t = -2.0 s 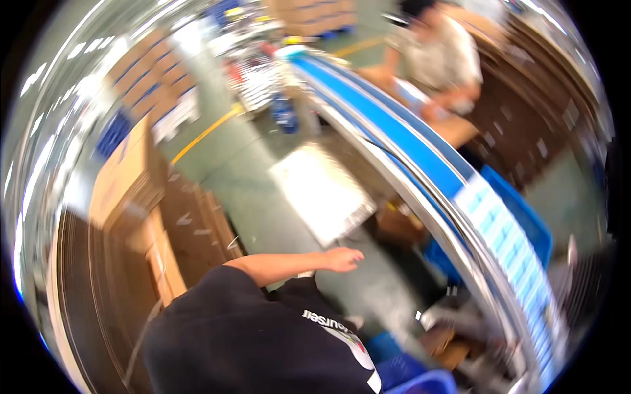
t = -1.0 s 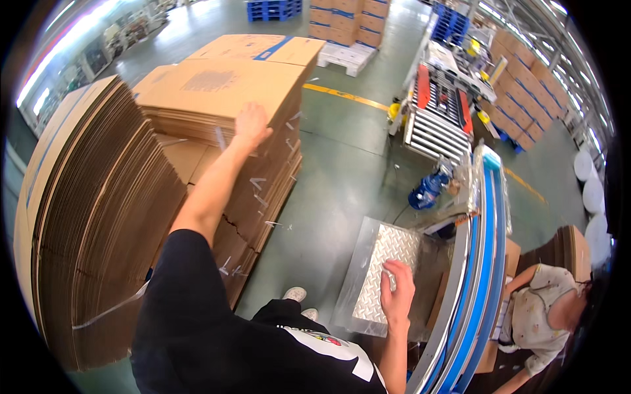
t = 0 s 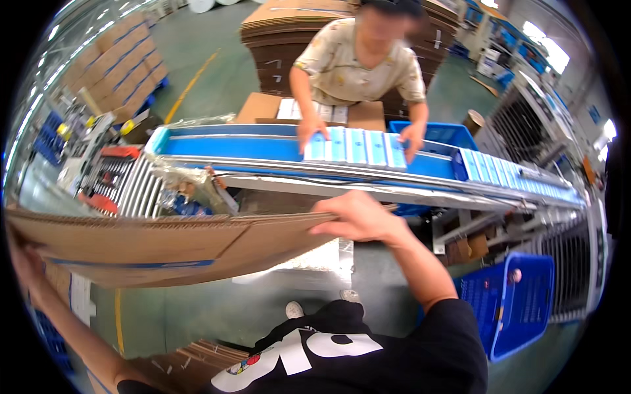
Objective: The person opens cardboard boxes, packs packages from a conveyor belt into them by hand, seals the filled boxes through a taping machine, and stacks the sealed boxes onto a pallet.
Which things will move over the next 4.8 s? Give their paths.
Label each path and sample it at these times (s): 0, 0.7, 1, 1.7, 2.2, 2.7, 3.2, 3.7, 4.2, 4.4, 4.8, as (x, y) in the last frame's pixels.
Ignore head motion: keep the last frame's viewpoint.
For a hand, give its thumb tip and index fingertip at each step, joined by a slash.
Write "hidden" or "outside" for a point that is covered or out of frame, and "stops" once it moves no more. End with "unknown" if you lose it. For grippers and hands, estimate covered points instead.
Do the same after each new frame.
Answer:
brown cardboard box: (182, 246) (346, 247) (337, 242) (345, 251) (338, 249) (291, 252) (268, 258) (305, 270) (321, 272) (320, 268) (317, 265)
left hand: (21, 214)/(26, 200) (280, 193)/(269, 189) (258, 213)/(246, 206) (327, 238)/(329, 198) (360, 234)/(366, 214) (264, 243)/(260, 224) (188, 250)/(208, 251) (260, 240)/(259, 226) (239, 265)/(243, 258) (242, 266)/(233, 258) (276, 279)/(260, 266)
right hand: (316, 235)/(318, 220) (409, 242)/(406, 234) (404, 255)/(400, 236) (387, 281)/(390, 279) (399, 317)/(388, 305) (356, 263)/(362, 262) (348, 277)/(348, 262) (299, 352)/(301, 340) (422, 278)/(428, 281) (407, 275)/(422, 272) (367, 276)/(374, 262)

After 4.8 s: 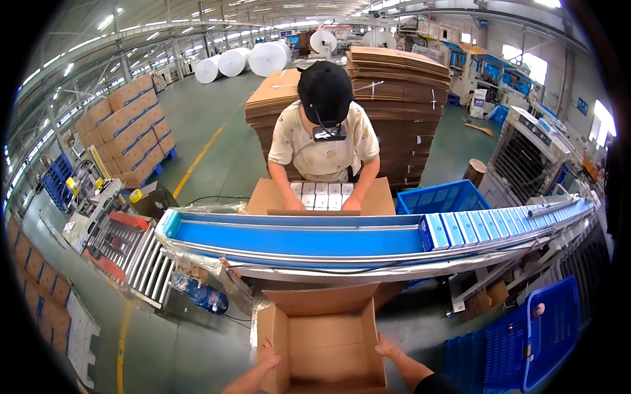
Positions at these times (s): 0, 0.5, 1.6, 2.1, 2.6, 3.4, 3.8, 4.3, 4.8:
brown cardboard box: (321, 340) (323, 340) (356, 357) stops
row of five blue tissue packs: (458, 229) (458, 229) (433, 233) (428, 222) (360, 388) (367, 376) stops
row of five blue tissue packs: hidden hidden (483, 227) (483, 227) (483, 227) (457, 233) (440, 239) (407, 306) (358, 364)
left hand: (280, 355)/(263, 342) (271, 351)/(267, 339) (353, 250)/(349, 245) (387, 232)/(362, 216) (338, 379)/(328, 378) (397, 263)/(397, 262) (420, 244)/(405, 232) (366, 323)/(332, 299) (335, 363)/(332, 359)
right hand: (373, 346)/(379, 332) (372, 361)/(379, 349) (448, 230)/(459, 219) (445, 230)/(455, 215) (379, 371)/(385, 364) (492, 229)/(495, 226) (463, 234)/(469, 231) (443, 296)/(458, 257) (385, 345)/(390, 343)

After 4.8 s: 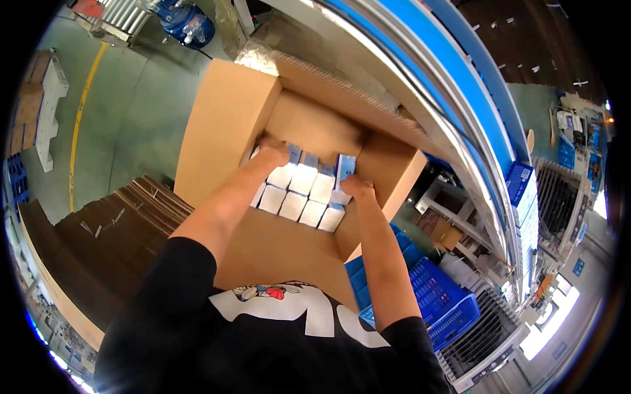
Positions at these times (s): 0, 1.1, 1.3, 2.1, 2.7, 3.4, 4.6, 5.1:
row of five blue tissue packs: (304, 175) (316, 180) stops
row of five blue tissue packs: (525, 202) (525, 202) (514, 188) (506, 154) (318, 151) (334, 158) stops
row of five blue tissue packs: hidden (539, 249) (539, 249) (539, 249) (539, 249) (503, 181) (454, 147) (344, 139)
left hand: (282, 157)/(283, 148) (417, 154)/(411, 134) (511, 114)/(500, 102) (426, 98)/(409, 15) (315, 139)/(310, 133) (491, 113)/(484, 116) (398, 135)/(368, 48) (315, 144)/(318, 116)
right hand: (344, 177)/(349, 179) (441, 195)/(434, 176) (522, 206)/(524, 207) (506, 206)/(526, 202) (331, 142)/(336, 141) (525, 204)/(525, 208) (468, 187)/(493, 180) (350, 156)/(374, 133)

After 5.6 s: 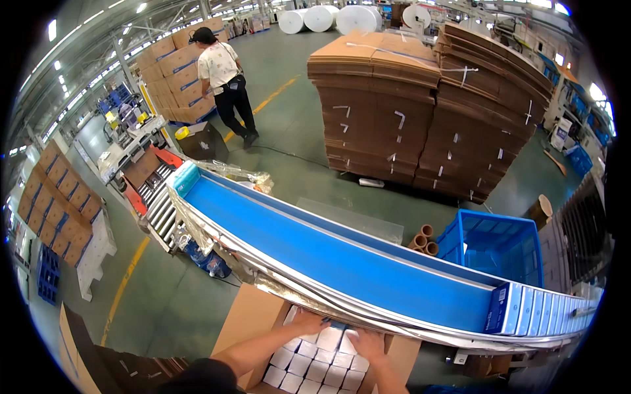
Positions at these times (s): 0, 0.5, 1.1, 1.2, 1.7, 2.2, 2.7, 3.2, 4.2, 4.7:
row of five blue tissue packs: (527, 311) (527, 311) (485, 296) (477, 299) (408, 337) (311, 384) (308, 393) outside outside outside
row of five blue tissue packs: hidden hidden (545, 306) (545, 306) (545, 306) (545, 306) (545, 306) (517, 305) (355, 385) (326, 377)
left hand: (328, 324)/(326, 309) (362, 364)/(366, 349) (414, 281)/(410, 272) (416, 279)/(408, 268) (362, 325)/(336, 272) (309, 373)/(303, 370) outside/(331, 380) outside/(335, 393) (307, 371)/(289, 330) (322, 367)/(318, 360)
right hand: (345, 334)/(352, 320) (426, 360)/(415, 345) (514, 297)/(519, 287) (502, 296)/(505, 286) (461, 349)/(493, 313) (360, 388)/(374, 375) outside/(337, 383) (546, 306)/(550, 307) outside/(461, 370) (335, 368)/(347, 360)

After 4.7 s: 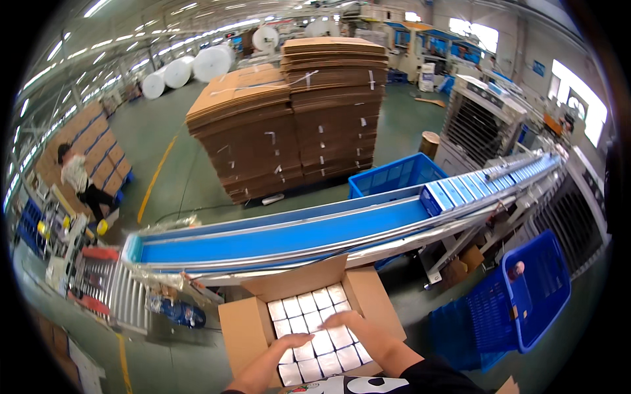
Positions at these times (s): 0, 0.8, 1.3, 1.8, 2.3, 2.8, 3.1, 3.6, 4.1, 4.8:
row of five blue tissue packs: (456, 192) (432, 196) (417, 201) (340, 214) (312, 322) stops
row of five blue tissue packs: hidden (468, 184) (468, 184) (468, 184) (468, 184) (468, 184) (468, 184) (430, 199) (354, 220) (310, 315)
left hand: (311, 336)/(307, 337) (333, 328)/(323, 325) (325, 234)/(324, 233) (312, 223)/(292, 223) (286, 330)/(264, 320) (288, 310)/(283, 311) (315, 311)/(312, 311) (319, 314)/(312, 309) (328, 220)/(317, 223) (283, 320)/(251, 308)
right hand: (318, 327)/(325, 320) (459, 187)/(464, 187) (434, 183)/(440, 178) (370, 206)/(380, 201) (331, 307)/(348, 291) (308, 316)/(315, 304) (340, 295)/(333, 289) (460, 183)/(467, 183) (389, 204)/(393, 198) (335, 305)/(354, 279)

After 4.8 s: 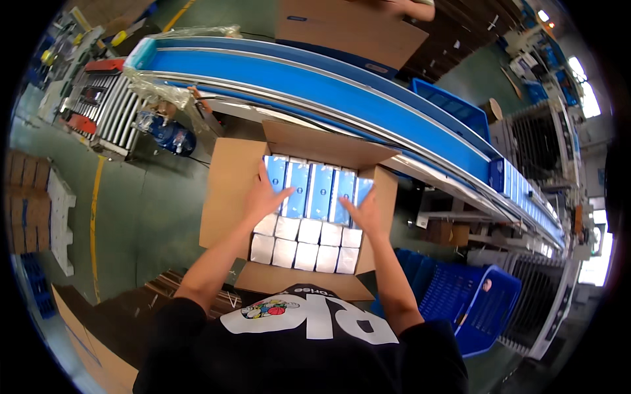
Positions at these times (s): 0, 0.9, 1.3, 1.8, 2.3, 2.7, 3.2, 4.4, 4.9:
brown cardboard box: (301, 212) (301, 212) (309, 213) (300, 208) (288, 205) (273, 215) (337, 236) (208, 225) (116, 201)
row of five blue tissue packs: (317, 192) (318, 169) (332, 170) hidden hidden hidden hidden hidden hidden
left hand: (288, 183)/(260, 154) (307, 175)/(302, 158) (263, 292)/(269, 273) (275, 228)/(270, 198) (251, 196)/(240, 181) (211, 207)/(207, 206) (361, 235)/(364, 221) (143, 251)/(154, 251) (73, 222)/(81, 226)
right hand: (348, 196)/(379, 182) (333, 171)/(336, 162) (369, 163)/(371, 155) (384, 237)/(384, 243) (319, 240)/(334, 215) (334, 181)/(351, 168) (379, 251)/(384, 248) (218, 175)/(221, 180) (122, 134)/(129, 144)

